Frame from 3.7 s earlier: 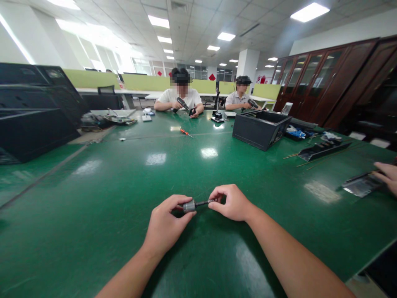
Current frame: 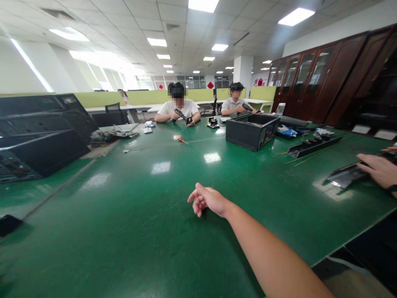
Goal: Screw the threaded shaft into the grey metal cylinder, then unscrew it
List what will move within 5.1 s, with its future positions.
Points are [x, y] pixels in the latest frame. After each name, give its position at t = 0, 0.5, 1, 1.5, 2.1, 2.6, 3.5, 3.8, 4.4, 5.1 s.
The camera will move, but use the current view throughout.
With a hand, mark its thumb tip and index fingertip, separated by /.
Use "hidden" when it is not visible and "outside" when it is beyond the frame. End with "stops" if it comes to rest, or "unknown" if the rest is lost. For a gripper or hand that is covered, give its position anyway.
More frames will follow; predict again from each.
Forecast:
right hand: [196, 182]/[189, 202] [195, 183]/[188, 203] [198, 196]/[196, 190] [194, 212]/[191, 201] [193, 214]/[189, 208] [192, 213]/[190, 209] [193, 211]/[191, 210] stops

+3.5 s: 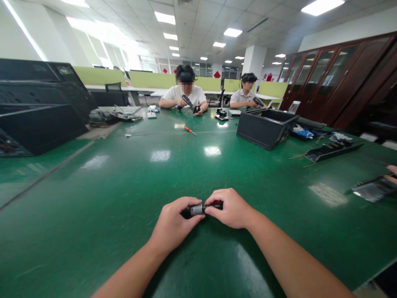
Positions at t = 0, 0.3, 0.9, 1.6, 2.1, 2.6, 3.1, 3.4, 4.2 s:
right hand: [206, 211]/[204, 210] [207, 211]/[204, 210] [208, 211]/[205, 209] [208, 209]/[206, 208] [209, 210]/[208, 207] [210, 208]/[208, 206] [211, 207]/[210, 205] stops

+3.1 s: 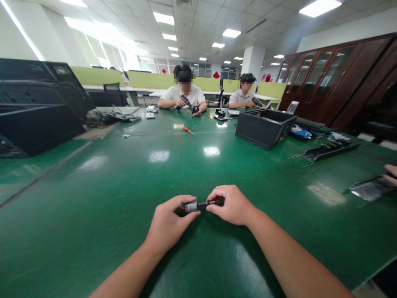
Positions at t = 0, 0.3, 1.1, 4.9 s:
right hand: [209, 208]/[208, 205] [209, 207]/[209, 205] [211, 206]/[211, 204] [217, 193]/[213, 189]

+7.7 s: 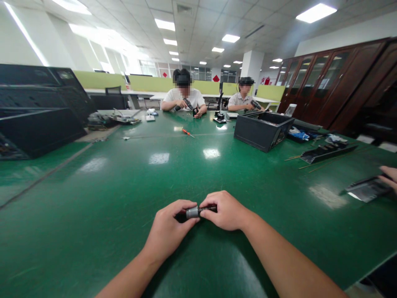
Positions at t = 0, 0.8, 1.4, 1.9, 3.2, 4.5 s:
right hand: [201, 215]/[197, 214] [203, 214]/[199, 213] [204, 213]/[200, 212] [205, 212]/[201, 212] [207, 211]/[203, 210] [209, 208]/[206, 207]

